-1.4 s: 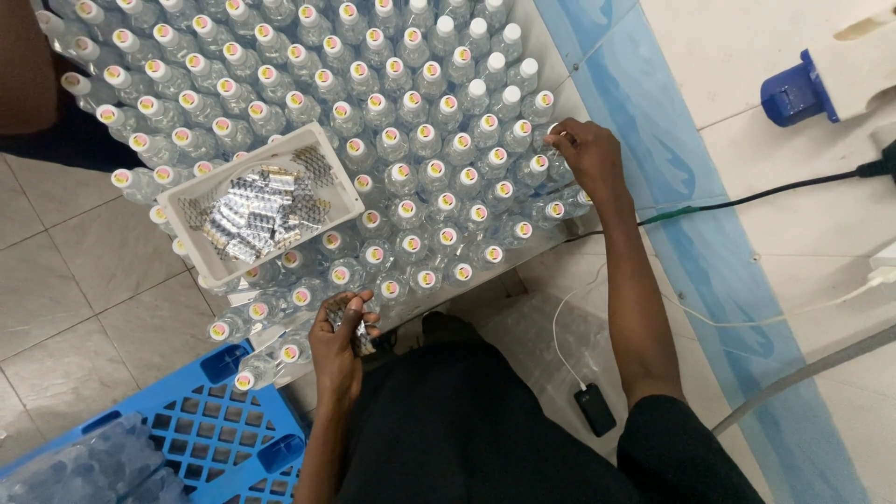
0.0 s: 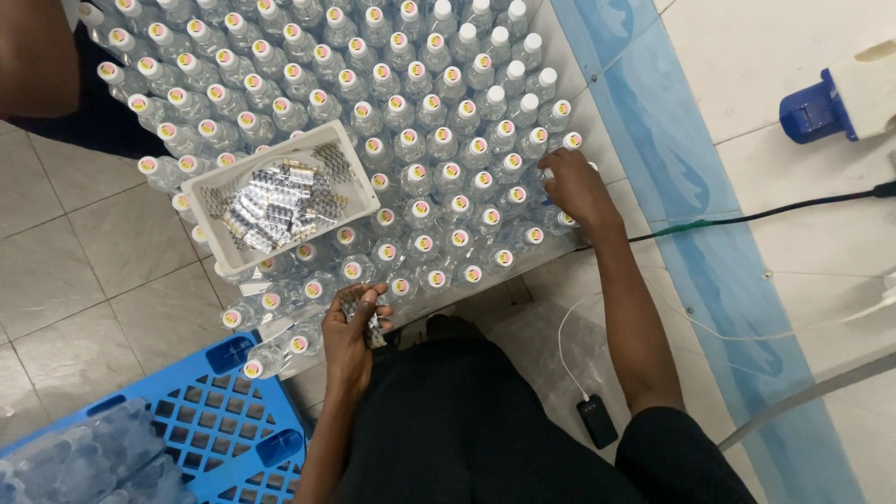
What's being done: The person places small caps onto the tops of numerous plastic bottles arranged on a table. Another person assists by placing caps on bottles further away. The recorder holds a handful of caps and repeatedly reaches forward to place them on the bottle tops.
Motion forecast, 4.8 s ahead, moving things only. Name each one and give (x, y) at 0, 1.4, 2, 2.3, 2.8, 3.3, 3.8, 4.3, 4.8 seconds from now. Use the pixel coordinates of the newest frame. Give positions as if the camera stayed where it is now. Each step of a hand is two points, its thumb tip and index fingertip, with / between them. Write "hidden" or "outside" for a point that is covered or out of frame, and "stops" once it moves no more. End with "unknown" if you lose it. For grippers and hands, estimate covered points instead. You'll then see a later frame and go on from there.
bunch of plastic cap seals: (367, 316) (391, 293) (386, 284) (389, 290) (398, 310) (409, 308) (423, 287) (440, 280) (433, 282)
clear plastic cap seal: hidden hidden hidden hidden hidden hidden (443, 265) (573, 191) (604, 162)
left hand: (371, 293)/(368, 287) (378, 269)/(392, 263) (363, 271)/(378, 253) (353, 281)/(387, 253) (391, 287)/(416, 268) (410, 290)/(428, 272) (429, 276)/(441, 263) (447, 263)/(459, 256) (435, 263)/(444, 251)
right hand: (547, 182)/(540, 169) (404, 294)/(408, 268) (385, 288)/(397, 270) (385, 299)/(389, 271) (401, 304)/(397, 270) (422, 288)/(419, 259) (445, 271)/(441, 248) (573, 190)/(569, 174) (605, 161)/(598, 150)

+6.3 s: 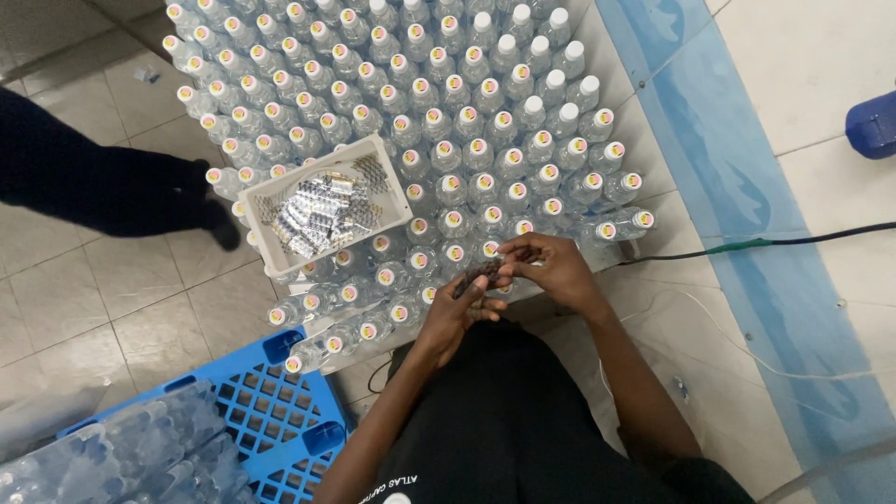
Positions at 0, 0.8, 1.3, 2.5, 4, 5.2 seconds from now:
bunch of plastic cap seals: (475, 281) (458, 281) (444, 291) (444, 284) (431, 292) (413, 300)
clear plastic cap seal: (497, 265) (599, 173) (633, 132) (620, 145) hidden hidden
clear plastic cap seal: hidden hidden hidden hidden (545, 145) (476, 126)
left hand: (486, 276)/(497, 272) (470, 271)/(480, 269) (449, 277)/(461, 272) (447, 277)/(458, 269) (438, 279)/(449, 274) (419, 291)/(432, 283)
right hand: (502, 269)/(501, 244) (597, 175)/(603, 156) (641, 130)/(641, 116) (617, 162)/(623, 146) (557, 132)/(554, 124) (484, 118)/(478, 109)

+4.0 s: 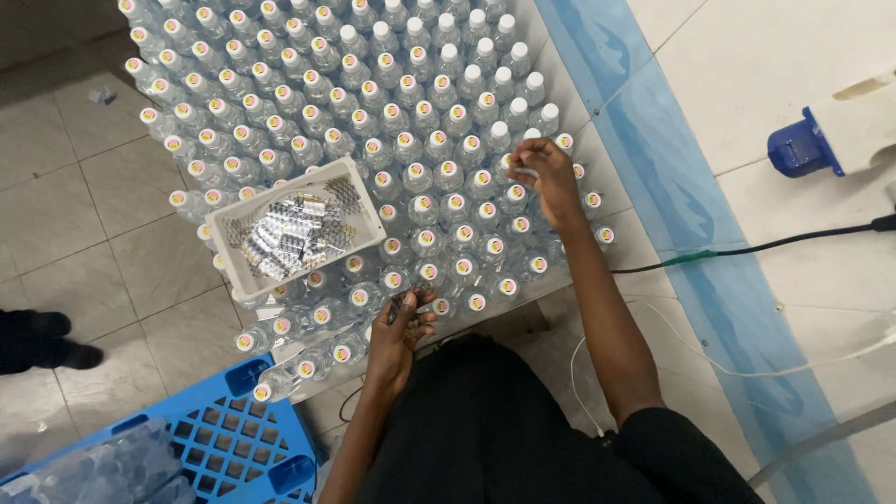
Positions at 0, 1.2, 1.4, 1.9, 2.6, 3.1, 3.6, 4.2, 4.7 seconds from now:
bunch of plastic cap seals: (406, 309) (388, 318) (380, 319) (369, 320) (387, 318) (398, 310) (431, 309) (415, 317) (419, 312)
clear plastic cap seal: (511, 165) (445, 148) (435, 150) (438, 184) (421, 182) hidden hidden hidden hidden
clear plastic cap seal: hidden hidden hidden hidden hidden (418, 293) (480, 276) (581, 119) (570, 143)
left hand: (413, 296)/(423, 291) (393, 308)/(406, 301) (384, 312)/(396, 303) (373, 311)/(387, 302) (390, 309)/(404, 303) (408, 299)/(419, 295) (442, 299)/(450, 296) (421, 307)/(428, 298) (425, 302)/(433, 295)
right hand: (522, 153)/(519, 146) (453, 140)/(447, 131) (444, 143)/(438, 135) (446, 174)/(441, 166) (430, 176)/(422, 169) (416, 299)/(415, 264) (482, 275)/(491, 257) (580, 118)/(573, 109) (571, 152)/(569, 150)

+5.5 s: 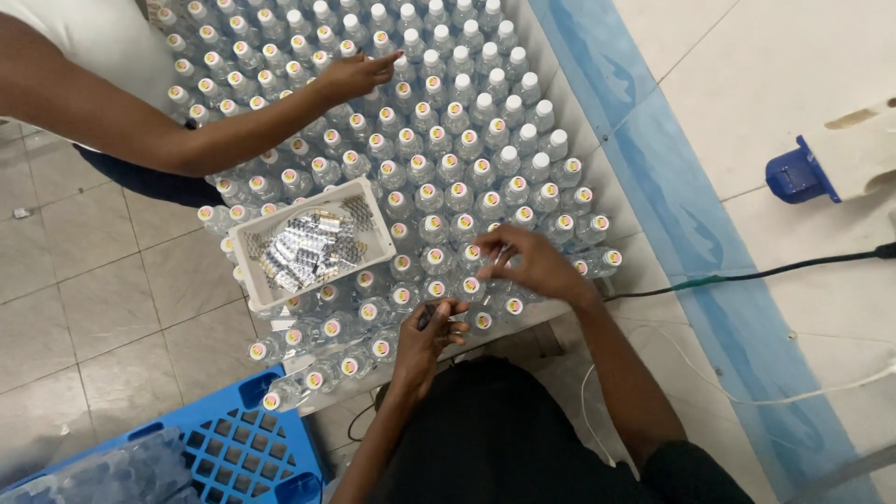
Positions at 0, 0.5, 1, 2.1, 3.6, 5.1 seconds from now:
bunch of plastic cap seals: (435, 316) (457, 329) (463, 317) (438, 317) (436, 313) (416, 326)
clear plastic cap seal: hidden hidden (488, 303) (549, 192) hidden hidden
left hand: (446, 303)/(456, 301) (472, 321)/(478, 329) (472, 315)/(478, 326) (442, 310)/(453, 307) (443, 307)/(453, 306) (422, 312)/(434, 310)
right hand: (477, 277)/(475, 244) (475, 324)/(472, 315) (474, 324)/(473, 294) (553, 185)/(548, 177) (493, 252)/(496, 235) (525, 221)/(525, 215)

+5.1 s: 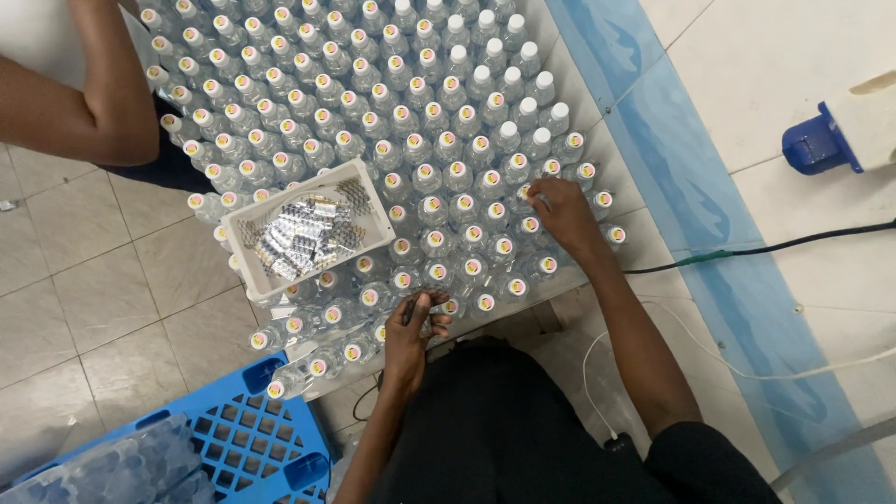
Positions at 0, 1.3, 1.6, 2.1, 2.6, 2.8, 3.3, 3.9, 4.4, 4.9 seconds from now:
bunch of plastic cap seals: (420, 309) (432, 304) (418, 310) (407, 311) (418, 307) (435, 295) (446, 307) (438, 304) (424, 307) (404, 314)
clear plastic cap seal: hidden (481, 264) (512, 145) (519, 162) (518, 165) hidden hidden hidden hidden hidden
clear plastic cap seal: hidden hidden hidden hidden hidden hidden hidden (456, 290) (494, 177) (495, 171)
left hand: (425, 295)/(437, 293) (440, 290)/(450, 288) (424, 296)/(435, 290) (412, 296)/(422, 291) (423, 296)/(435, 289) (418, 281)/(452, 279) (444, 290)/(463, 281) (445, 288)/(456, 283) (426, 295)/(440, 291) (403, 304)/(420, 296)
right hand: (528, 199)/(528, 193) (483, 258)/(483, 239) (519, 146)/(509, 139) (521, 168)/(523, 162) (516, 184)/(514, 157) (466, 269)/(467, 248) (461, 283)/(457, 268) (458, 289)/(457, 279) (498, 170)/(492, 157) (491, 167)/(491, 160)

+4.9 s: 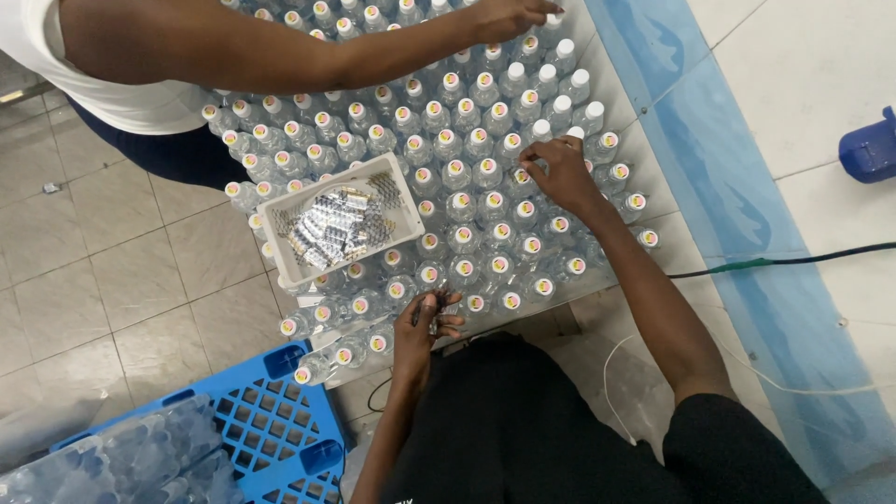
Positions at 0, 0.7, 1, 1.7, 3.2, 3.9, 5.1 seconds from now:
bunch of plastic cap seals: (430, 307) (441, 309) (456, 303) (455, 300) (449, 305) (444, 303) (430, 308)
clear plastic cap seal: hidden hidden hidden (488, 280) (484, 293) (496, 273) (522, 184)
left hand: (430, 297)/(446, 290) (442, 297)/(457, 291) (459, 289)/(472, 288) (462, 287)/(474, 289) (483, 306)/(468, 289) (466, 296)/(461, 292) (447, 301)/(446, 296)
right hand: (521, 164)/(522, 156) (523, 187)/(516, 159) (491, 267)/(491, 242) (488, 277)/(489, 255) (496, 312)/(477, 276) (497, 274)/(501, 256) (526, 194)/(518, 192)

